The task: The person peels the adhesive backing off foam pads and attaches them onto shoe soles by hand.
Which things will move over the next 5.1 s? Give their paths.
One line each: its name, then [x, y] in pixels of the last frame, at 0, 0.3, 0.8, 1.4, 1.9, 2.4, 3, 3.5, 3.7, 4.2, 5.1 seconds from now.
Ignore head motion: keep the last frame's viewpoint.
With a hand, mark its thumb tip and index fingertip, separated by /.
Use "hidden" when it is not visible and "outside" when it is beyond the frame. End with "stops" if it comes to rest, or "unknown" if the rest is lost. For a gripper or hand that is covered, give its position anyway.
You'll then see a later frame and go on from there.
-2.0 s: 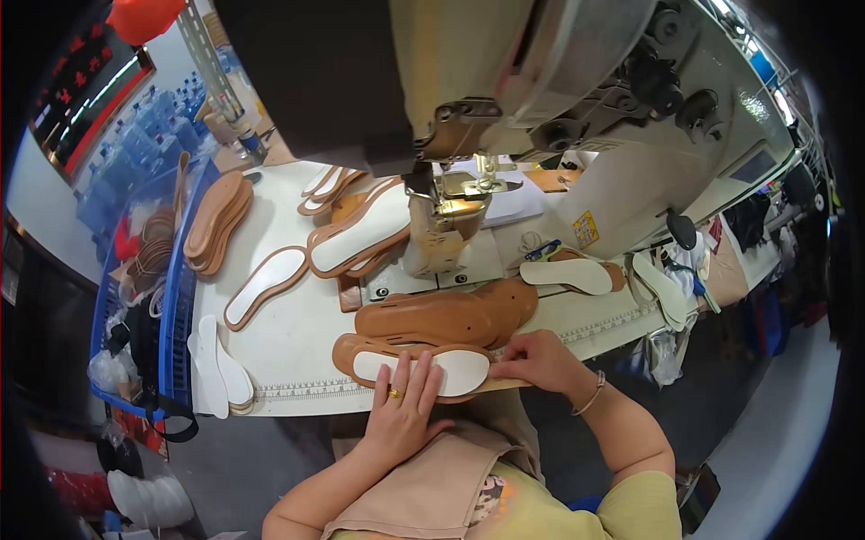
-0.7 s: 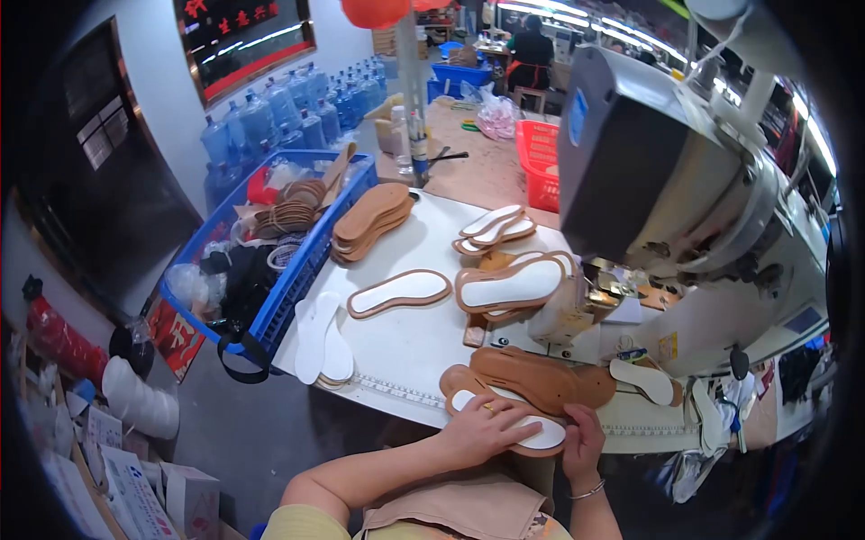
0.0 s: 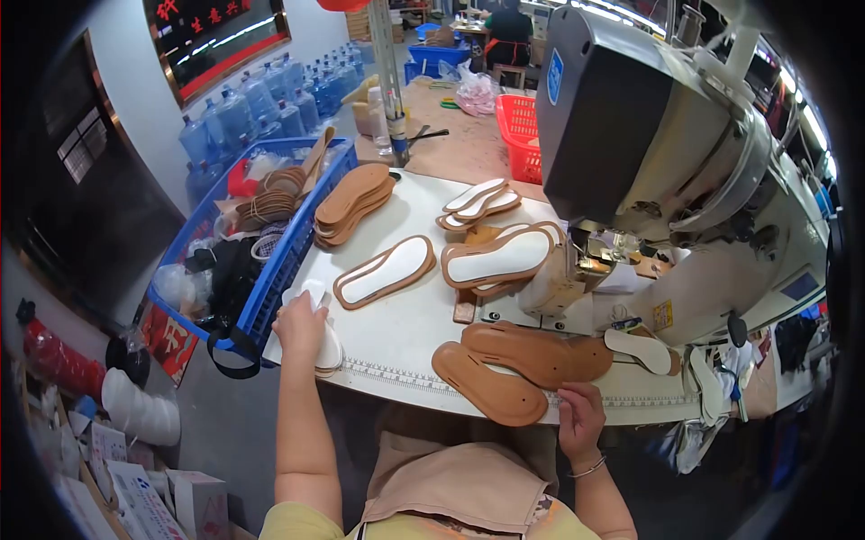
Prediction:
white foam pad: [303, 313] [308, 330] [497, 417] [532, 447] [529, 443] [529, 445] [515, 429] [550, 432] [582, 444] [570, 446] [485, 426]
tan backing paper: hidden hidden hidden hidden hidden hidden hidden [533, 448] [567, 442] hidden hidden
left hand: [322, 311]/[306, 292] [303, 307]/[291, 290] [485, 410]/[481, 396] [509, 435]/[513, 435] [504, 430]/[508, 433] [504, 432]/[510, 430] [501, 419]/[503, 428] [480, 416]/[486, 385] [488, 436]/[491, 395] [510, 438]/[515, 395] [455, 421]/[451, 414]
right hand: [562, 400]/[563, 392] [550, 392]/[552, 386] [489, 394]/[492, 381] [516, 455]/[514, 402] [530, 453]/[513, 403] [510, 453]/[510, 409] [512, 447]/[512, 433] [559, 424]/[568, 364] [593, 415]/[598, 345] [567, 422]/[562, 365] [503, 436]/[500, 424]

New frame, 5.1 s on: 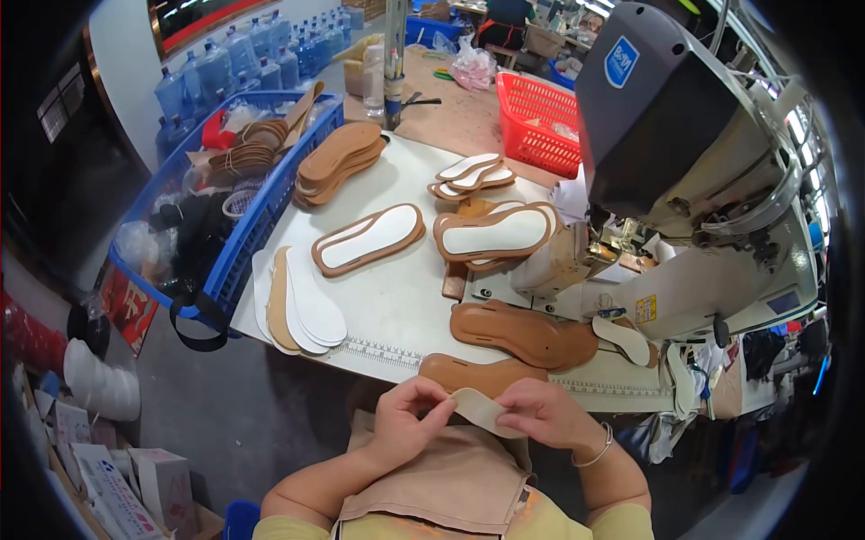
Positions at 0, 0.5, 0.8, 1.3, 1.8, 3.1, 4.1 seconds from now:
white foam pad: [484, 410] [474, 376] [472, 377] [472, 377] [475, 377] [488, 380] [481, 385]
left hand: [451, 405]/[447, 397] [421, 403]/[420, 389] [416, 400]/[421, 388] [416, 399]/[421, 387] [430, 408]/[436, 379] [422, 406]/[438, 376] [456, 422]/[474, 382]
right hand: [502, 421]/[498, 408] [486, 376]/[481, 377] [479, 377]/[476, 381] [479, 378]/[479, 382] [479, 380]/[482, 380] [530, 380]/[537, 380] [540, 388]/[542, 389]

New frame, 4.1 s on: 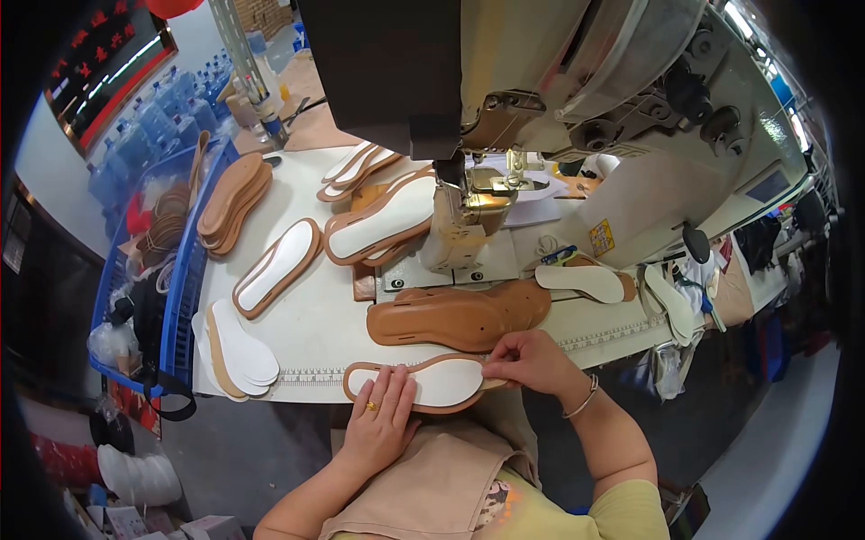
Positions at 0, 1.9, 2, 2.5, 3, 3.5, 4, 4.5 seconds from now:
brown shoe sole: [416, 385] [367, 336] [324, 297] [290, 243] [284, 250] stops
white foam pad: [416, 383] [368, 332] [354, 315] [291, 238] [284, 247] stops
brown shoe sole: [437, 321] [437, 321] [437, 321] [437, 321] [441, 316] [467, 311] [469, 375] [470, 321]
left hand: [414, 424]/[410, 382] [358, 386]/[357, 357] [313, 350]/[314, 323] [346, 291]/[318, 244] [416, 356]/[404, 313] [442, 345]/[445, 305] [434, 401]/[436, 373] [427, 328]/[419, 296]
right hand: [484, 370]/[491, 368] [607, 338]/[610, 342] [603, 337]/[606, 341] unknown

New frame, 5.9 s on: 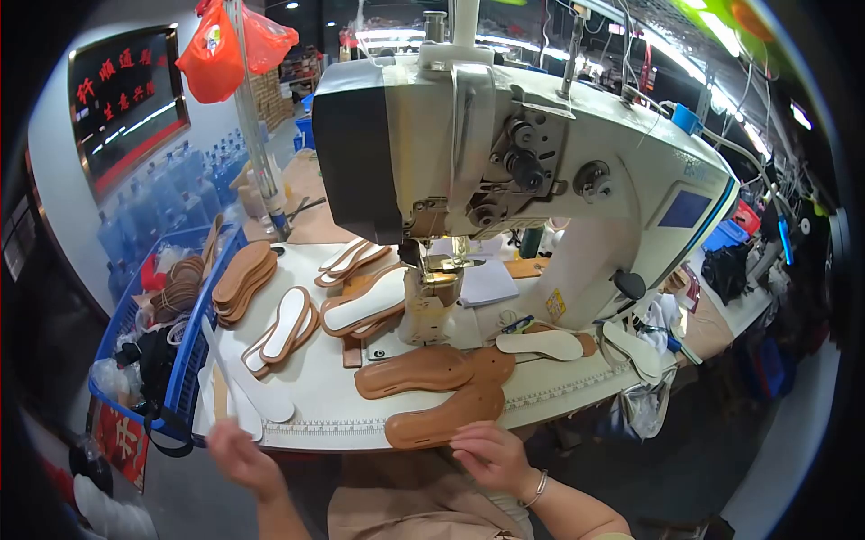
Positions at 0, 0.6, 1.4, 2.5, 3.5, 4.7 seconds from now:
brown shoe sole: [446, 420] [445, 417] [445, 417] [445, 417] [445, 417] [423, 425]
white foam pad: [216, 367] [478, 468] [481, 477] [478, 479] [473, 502] [477, 419]
left hand: [242, 431]/[245, 431] [453, 457]/[456, 451] [456, 473]/[464, 472] [454, 477]/[461, 478] [468, 484]/[472, 489] [424, 470]/[438, 445]
right hand: [454, 458]/[453, 441] [470, 464]/[474, 465] [465, 481]/[467, 478] [469, 483]/[472, 478] [474, 502]/[473, 492] [480, 417]/[481, 413]

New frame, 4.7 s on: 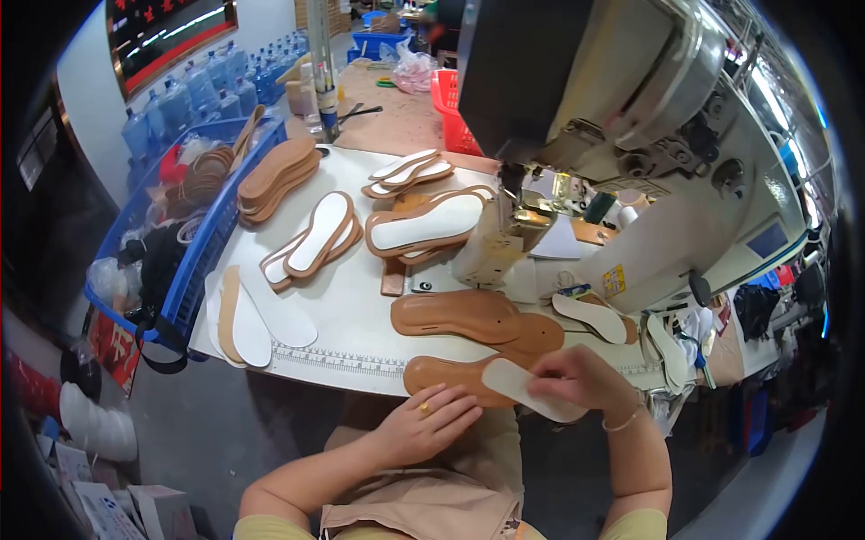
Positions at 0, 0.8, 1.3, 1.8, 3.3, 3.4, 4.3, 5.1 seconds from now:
white foam pad: [530, 389] [464, 380] [468, 379] [471, 382] stops
left hand: [451, 431]/[475, 407] [420, 428]/[428, 414] [424, 421]/[427, 395] [423, 421]/[427, 395] unknown
right hand: [533, 387]/[531, 382] [454, 381]/[460, 382] [454, 381]/[461, 381] [490, 381]/[491, 376] [490, 384]/[491, 386] stops

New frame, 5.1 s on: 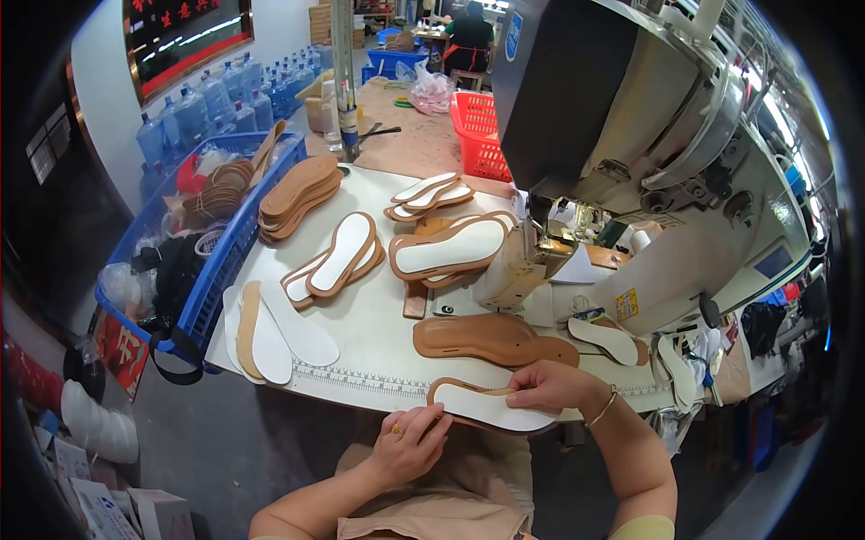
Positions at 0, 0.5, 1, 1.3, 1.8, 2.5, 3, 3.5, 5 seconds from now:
brown shoe sole: [489, 406] [488, 408] [488, 412] [486, 413] [489, 412] [487, 412] [489, 414] [494, 408] [357, 283]
white foam pad: [492, 406] [492, 407] [493, 410] [491, 411] [493, 410] [493, 411] [491, 413] [495, 408] [357, 280]
brown shoe sole: [554, 352] [554, 352] [554, 352] [554, 352] [554, 352] [554, 352] [554, 352] [554, 352] [612, 393]
tan backing paper: hidden hidden hidden hidden hidden [558, 416] [596, 446] hidden hidden
left hand: [440, 439]/[448, 418] [440, 438]/[449, 415] [442, 437]/[451, 414] [439, 437]/[451, 415] [458, 439]/[473, 409] [481, 443]/[500, 403] [491, 439]/[514, 415] [510, 450]/[542, 420] [469, 371]/[473, 345]
right hand: [509, 404]/[509, 406] [522, 406]/[526, 401] [537, 408]/[539, 401] [538, 410]/[543, 407] [539, 406]/[546, 407] [550, 409]/[554, 409] [632, 441]/[635, 440] [575, 452]/[584, 434] [653, 398]/[658, 379]

